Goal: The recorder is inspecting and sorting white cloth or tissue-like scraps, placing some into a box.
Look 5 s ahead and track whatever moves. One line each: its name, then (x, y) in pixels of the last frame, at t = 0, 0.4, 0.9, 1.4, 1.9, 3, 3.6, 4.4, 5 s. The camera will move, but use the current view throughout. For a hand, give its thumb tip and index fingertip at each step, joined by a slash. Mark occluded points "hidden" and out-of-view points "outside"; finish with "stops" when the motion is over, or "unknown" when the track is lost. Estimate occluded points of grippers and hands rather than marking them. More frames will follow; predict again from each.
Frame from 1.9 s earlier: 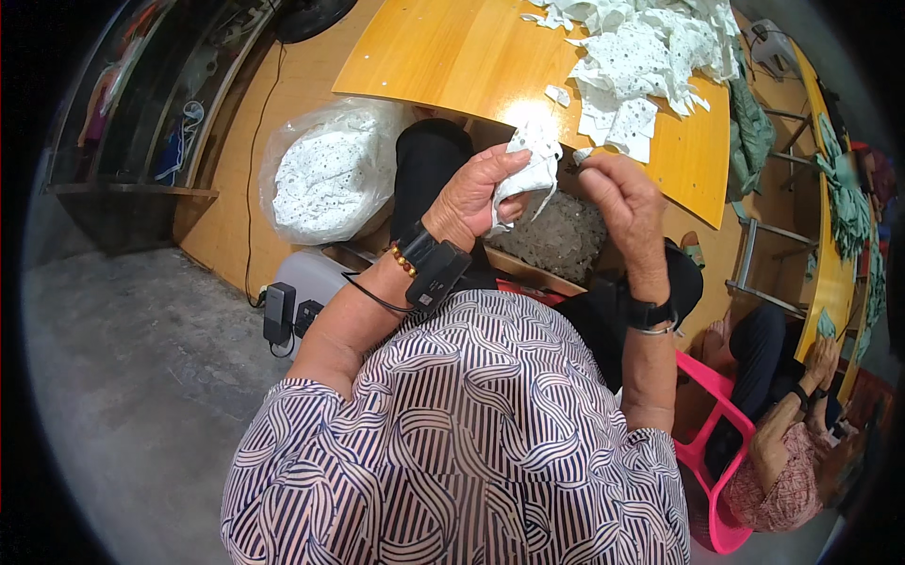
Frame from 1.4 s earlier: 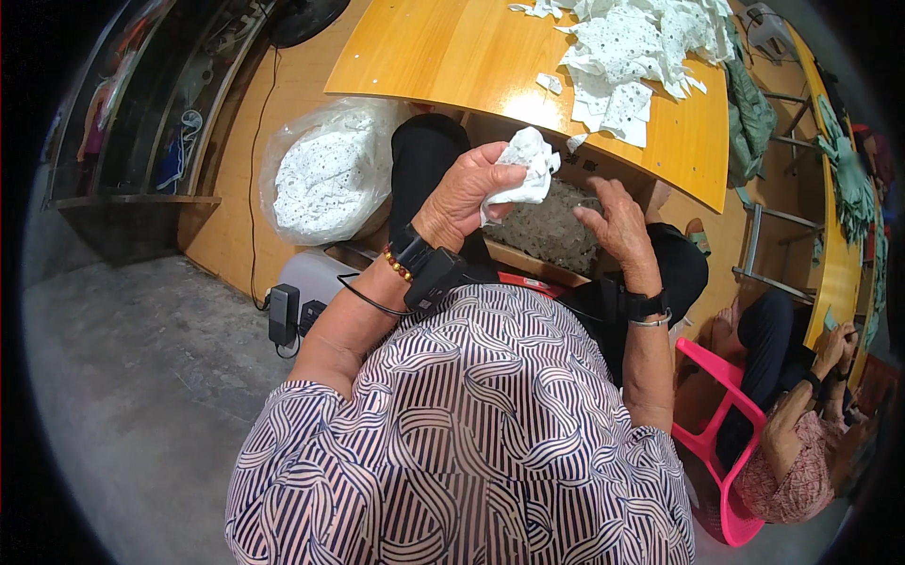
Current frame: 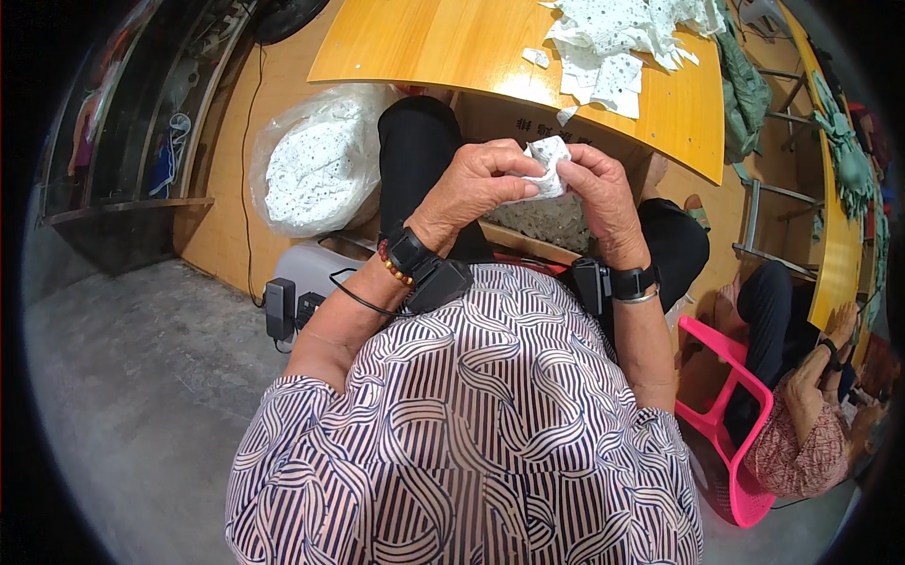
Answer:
white speckled cloth scrap: (547, 165) (539, 147) (562, 175) (530, 177) (503, 153) (533, 160) (368, 127) hidden hidden
white speckled cloth scrap: (618, 83) (618, 83) (618, 83) (618, 83) (618, 83) (618, 83) (618, 83) (618, 83) (669, 106)
left hand: (534, 193)/(539, 181) (488, 135)/(499, 134) (488, 152)/(502, 150) (543, 182)/(554, 160) (512, 140)/(515, 127) (509, 168)/(516, 135) (342, 127)/(346, 112) (467, 133)/(489, 121) (565, 55)/(568, 52)
right hand: (566, 163)/(549, 153) (589, 152)/(584, 142) (605, 144)/(584, 138) (559, 135)/(544, 138) (538, 185)/(529, 191) (566, 146)/(556, 132) (572, 153)/(568, 151) (624, 74)/(627, 67) (709, 106)/(699, 95)

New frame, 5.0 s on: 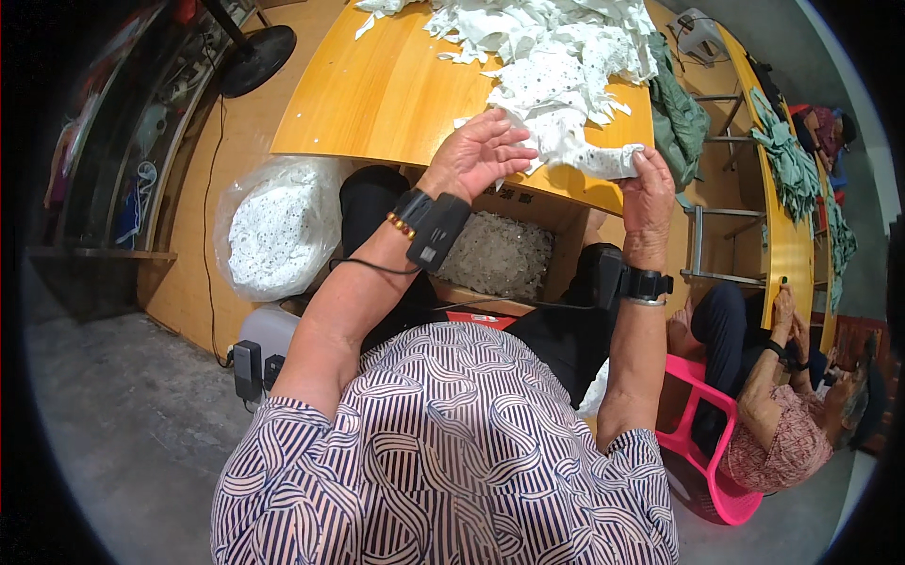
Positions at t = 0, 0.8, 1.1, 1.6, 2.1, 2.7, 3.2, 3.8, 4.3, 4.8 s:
white speckled cloth scrap: (601, 160) (503, 209) (493, 203) (506, 208) (487, 238) (488, 222) (486, 234) (456, 215) (460, 210) (464, 222)
left hand: (505, 121)/(509, 116) (510, 191)/(523, 192) (499, 203)/(506, 180) (496, 205)/(496, 189) (510, 233)/(514, 222) (469, 192)/(484, 182) (487, 218)/(495, 203) (446, 206)/(462, 190) (446, 199)/(463, 192) (465, 231)/(476, 202)
right hand: (640, 152)/(630, 143) (556, 189)/(553, 174) (551, 187)/(553, 173) (527, 216)/(528, 199) (521, 212)/(517, 215) (518, 217)/(496, 200) (497, 199)/(493, 185) (497, 229)/(486, 221) (482, 233)/(482, 225) (492, 233)/(471, 223)

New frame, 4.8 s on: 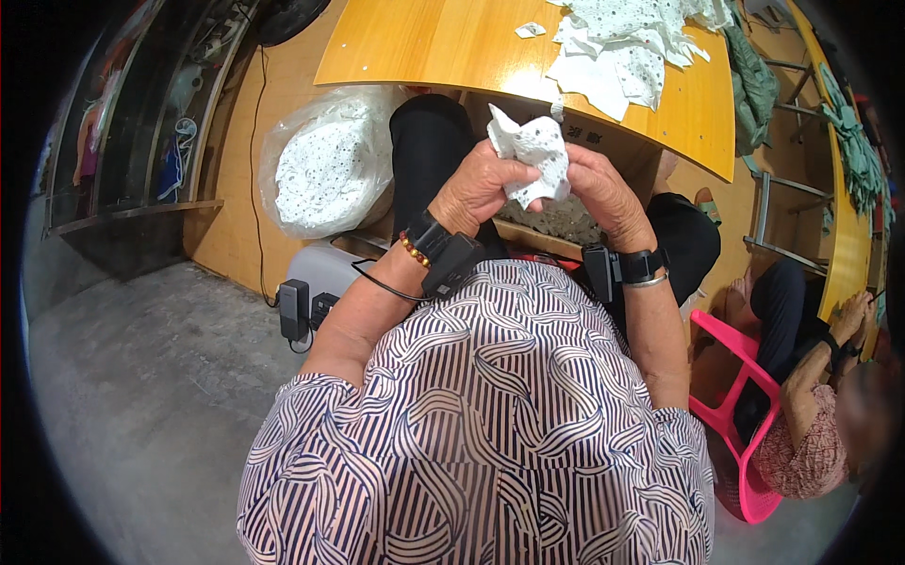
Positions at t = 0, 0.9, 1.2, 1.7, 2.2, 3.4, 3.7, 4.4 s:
white speckled cloth scrap: (533, 157) (521, 159) (518, 164) (531, 161) (326, 159) hidden hidden hidden
plain white cloth scrap: (588, 81) (588, 81) (588, 81) (588, 81) (588, 81) (541, 193) (538, 231) (551, 139)
left hand: (533, 167)/(544, 137) (527, 153)/(537, 126) (518, 147)/(525, 133) (514, 162)/(523, 131) (322, 179)/(317, 171) (560, 170)/(571, 155) (568, 209)/(583, 202) (520, 103)/(545, 96)
right hand: (563, 171)/(539, 159) (548, 170)/(534, 157) (571, 153)/(562, 139) (572, 152)/(558, 140) (616, 124)/(620, 115) (592, 145)/(590, 129) (562, 163)/(554, 153) (583, 158)/(560, 150)

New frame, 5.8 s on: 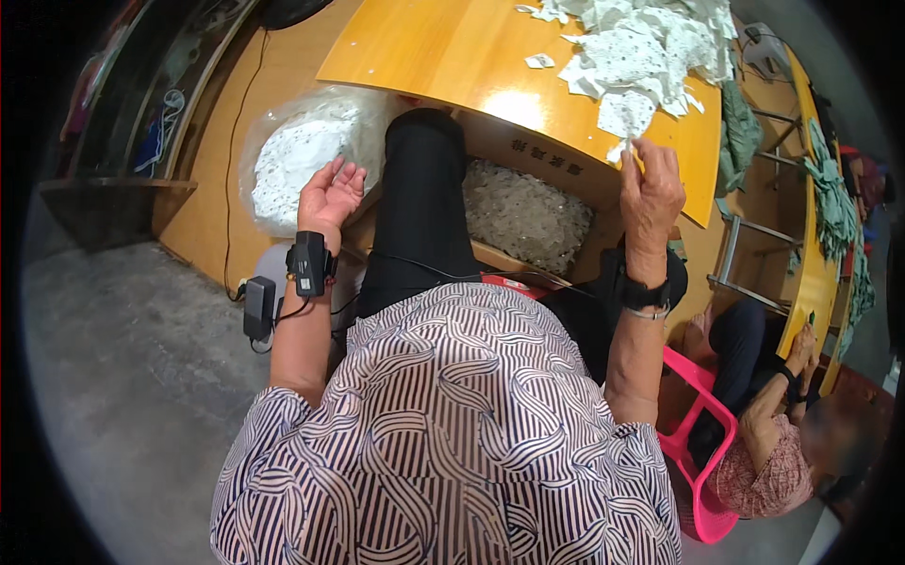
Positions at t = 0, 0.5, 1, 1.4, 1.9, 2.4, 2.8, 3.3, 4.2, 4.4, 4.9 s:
white speckled cloth scrap: (625, 114) (608, 136) (567, 167) (563, 161) (550, 167) (562, 196) (530, 189) (534, 191) (486, 141) (477, 139) hidden
left hand: (324, 166)/(338, 166) (541, 161)/(561, 166) (568, 156)/(580, 147) (557, 146)/(572, 137) (528, 139)/(557, 138) (540, 188)/(552, 181) (518, 165)/(533, 157) (515, 173)/(526, 155) (470, 119)/(492, 111) (455, 120)/(468, 92) (339, 178)/(352, 174)
right hand: (627, 155)/(634, 144) (630, 144)/(634, 142) (594, 220)/(594, 213) (560, 210)/(554, 205) (571, 208)/(561, 202) (586, 185)/(582, 179) (565, 183)/(553, 180) (565, 181)/(557, 174) (536, 203)/(540, 188) (510, 208)/(509, 195) (552, 194)/(553, 180)

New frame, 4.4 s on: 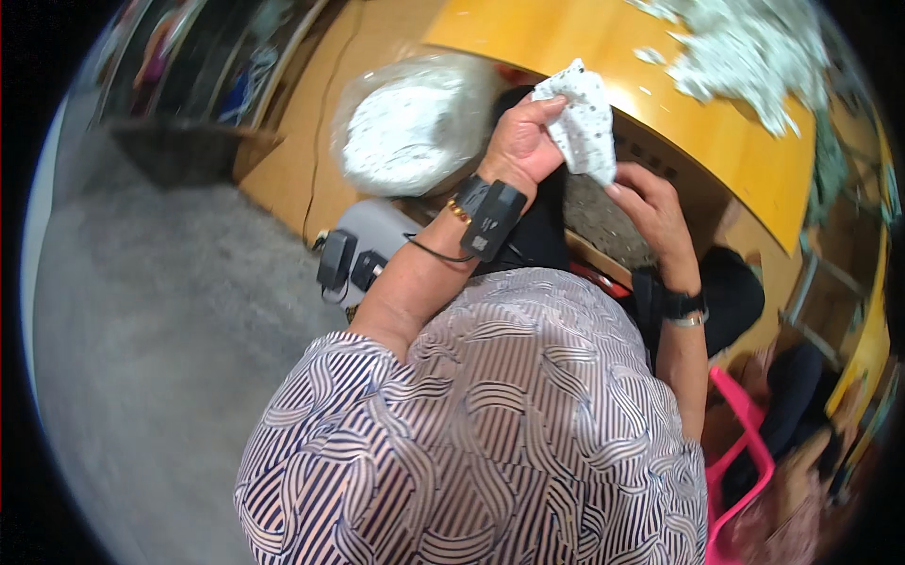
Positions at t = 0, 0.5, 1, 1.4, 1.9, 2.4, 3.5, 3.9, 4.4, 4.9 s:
white speckled cloth scrap: hidden hidden (738, 88) (730, 154) (668, 201) (621, 176) (600, 181) (587, 179) (620, 175) (634, 178)
left hand: (560, 100)/(573, 75) (434, 146)/(448, 143) (571, 106)/(603, 103) (647, 171)/(672, 183) (669, 168)/(684, 181) (630, 161)/(645, 149) (592, 134)/(621, 151) (574, 132)/(601, 155) (632, 197)/(637, 157) (599, 138)/(619, 147)
right hand: (607, 195)/(606, 183) (649, 187)/(651, 173) (739, 116)/(750, 119) (746, 169)/(739, 162) (674, 226)/(668, 208) (708, 144)/(709, 132) (641, 186)/(640, 160) (664, 182)/(657, 184) (640, 182)/(624, 178) (666, 167)/(651, 151)

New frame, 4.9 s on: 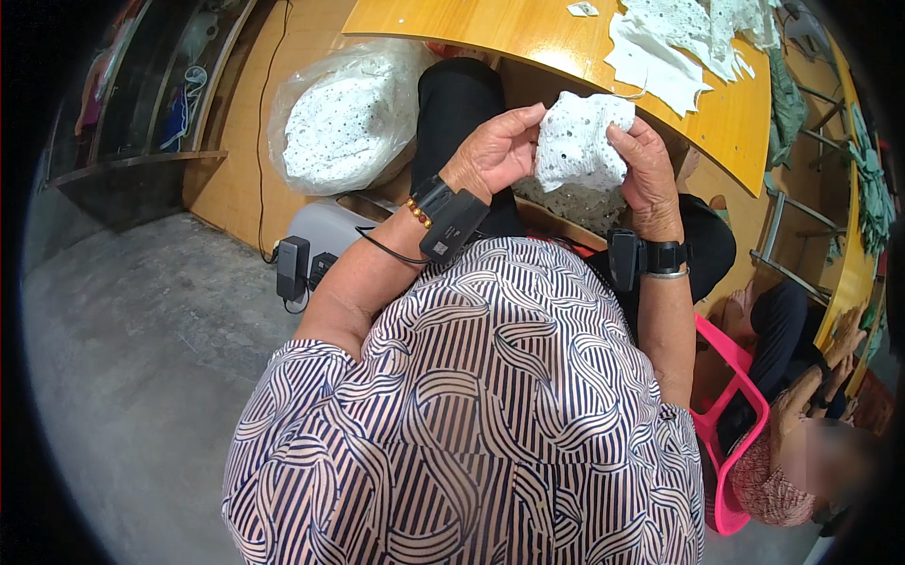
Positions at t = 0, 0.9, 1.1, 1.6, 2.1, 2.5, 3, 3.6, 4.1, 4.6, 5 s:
white speckled cloth scrap: (581, 141) (578, 146) (569, 156) (338, 104) hidden hidden hidden hidden hidden hidden hidden
plain white cloth scrap: (656, 68) (656, 68) (656, 68) (656, 68) (639, 76) (610, 104) (573, 98) (569, 131) (572, 171) (331, 114) hidden
left hand: (539, 105)/(562, 111) (562, 131)/(579, 143) (558, 138)/(573, 139) (327, 114)/(330, 105) (450, 99)/(472, 93) (608, 102)/(615, 98) (574, 100)/(576, 83) (562, 134)/(571, 111) (583, 172)/(586, 159) (329, 131)/(337, 131) (372, 108)/(383, 100)
right hand: (615, 127)/(597, 112) (596, 121)/(584, 113) (587, 130)/(574, 121) (628, 129)/(625, 121) (639, 118)/(643, 123) (607, 162)/(610, 154) (614, 167)/(616, 144) (610, 175)/(625, 152) (612, 130)/(605, 137) (643, 82)/(650, 72) (659, 40)/(661, 33)

